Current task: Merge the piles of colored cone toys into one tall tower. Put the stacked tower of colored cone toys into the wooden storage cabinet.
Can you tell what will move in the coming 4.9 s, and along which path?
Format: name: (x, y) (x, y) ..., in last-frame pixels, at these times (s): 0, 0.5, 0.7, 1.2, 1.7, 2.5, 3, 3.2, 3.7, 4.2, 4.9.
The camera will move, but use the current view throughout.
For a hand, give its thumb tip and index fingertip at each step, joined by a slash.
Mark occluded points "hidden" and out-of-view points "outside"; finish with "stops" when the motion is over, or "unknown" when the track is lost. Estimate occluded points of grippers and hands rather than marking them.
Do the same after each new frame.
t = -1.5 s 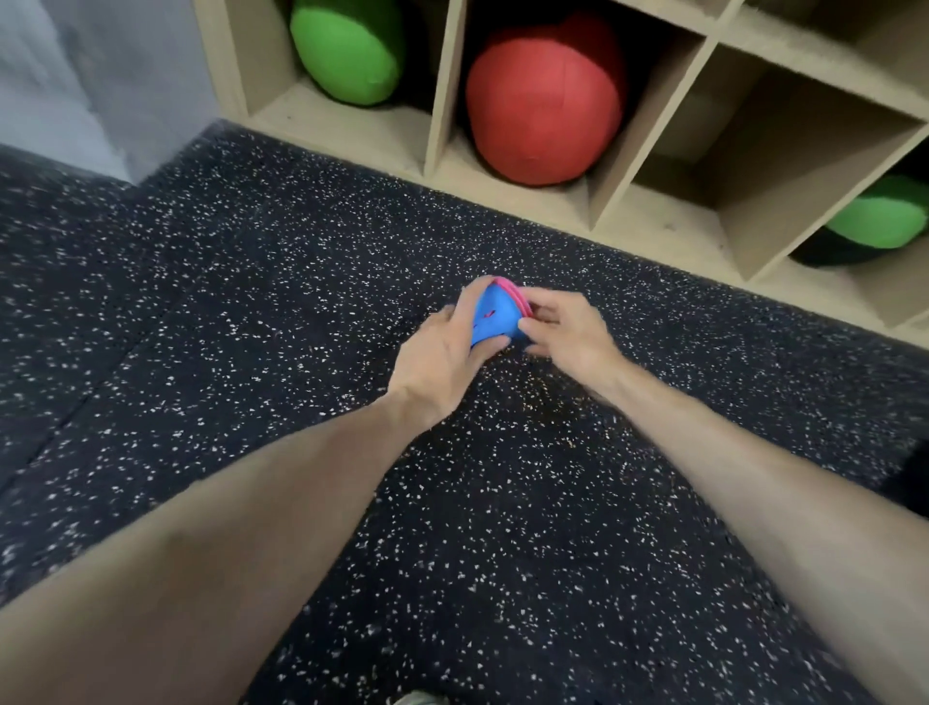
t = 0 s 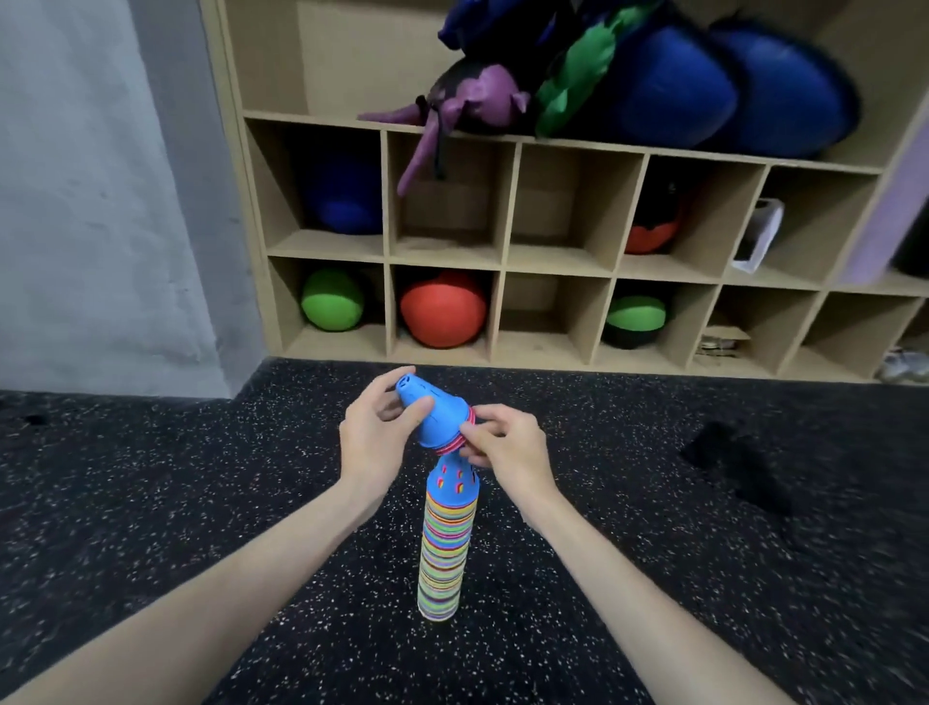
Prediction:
short stack of blue and pink cones: (436, 414) (452, 445) (451, 463) (454, 470) (556, 480) (625, 523) (594, 508) (580, 472) (557, 316) (543, 215) (439, 219)
tall stack of multicolored cones: (446, 541) (446, 541) (446, 541) (446, 541) (492, 536) (524, 551) (497, 537) (468, 503) (353, 409) (340, 267) (343, 221)
left hand: (426, 403)/(412, 371) (446, 436)/(443, 395) (450, 458)/(453, 415) (444, 476)/(434, 445) (462, 580)/(446, 537) (476, 592)/(434, 542) (450, 581)/(413, 522) (420, 542)/(385, 486) (323, 437)/(287, 376) (327, 337)/(290, 293) (314, 299)/(295, 269)
right hand: (467, 428)/(464, 418) (479, 464)/(479, 456) (477, 471)/(472, 456) (445, 458)/(444, 439) (569, 473)/(564, 452) (612, 516)/(636, 496) (582, 500)/(608, 478) (565, 469)/(593, 445) (531, 318)/(585, 271) (516, 206)/(563, 150) (415, 211)/(438, 176)

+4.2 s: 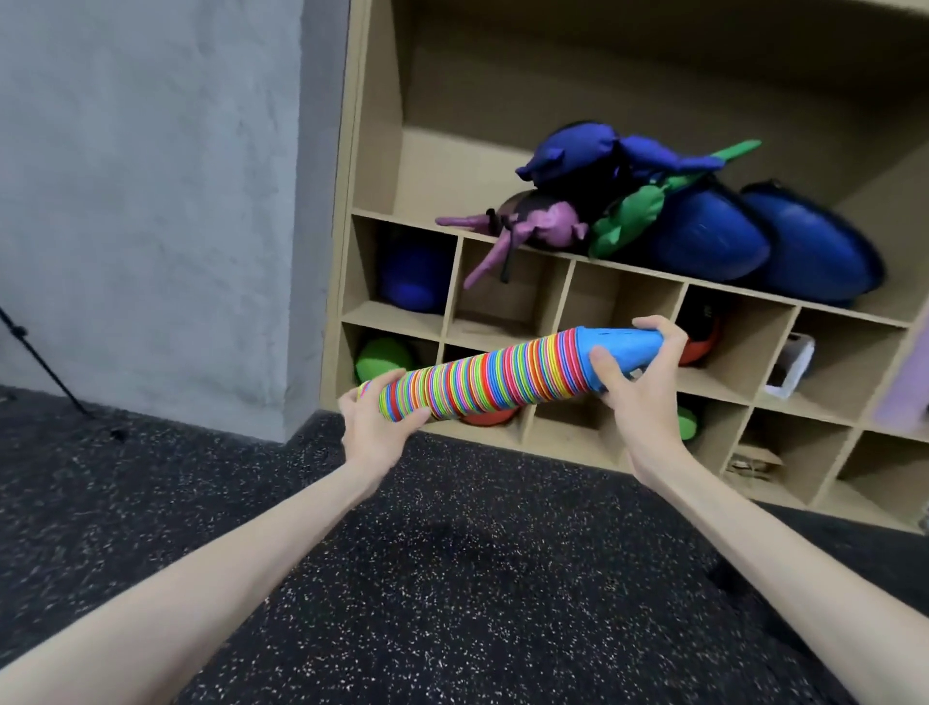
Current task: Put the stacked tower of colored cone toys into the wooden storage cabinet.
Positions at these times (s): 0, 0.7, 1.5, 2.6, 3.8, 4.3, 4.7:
short stack of blue and pink cones: (613, 355) (510, 326) (604, 58) (515, 82) (446, 152) (438, 155) (423, 149)
tall stack of multicolored cones: (482, 382) (439, 330) (526, 32) (469, 69) (420, 154) (419, 161) (415, 162)
left hand: (425, 415)/(403, 376) (395, 373)/(384, 347) (476, 104)/(452, 90) (445, 112)/(424, 128) (405, 198)/(394, 188) stops
right hand: (596, 350)/(635, 320) (496, 319)/(519, 297) (600, 13)/(621, 2) (508, 46)/(525, 29) (440, 130)/(448, 115) (436, 138)/(440, 126) (423, 139)/(424, 126)

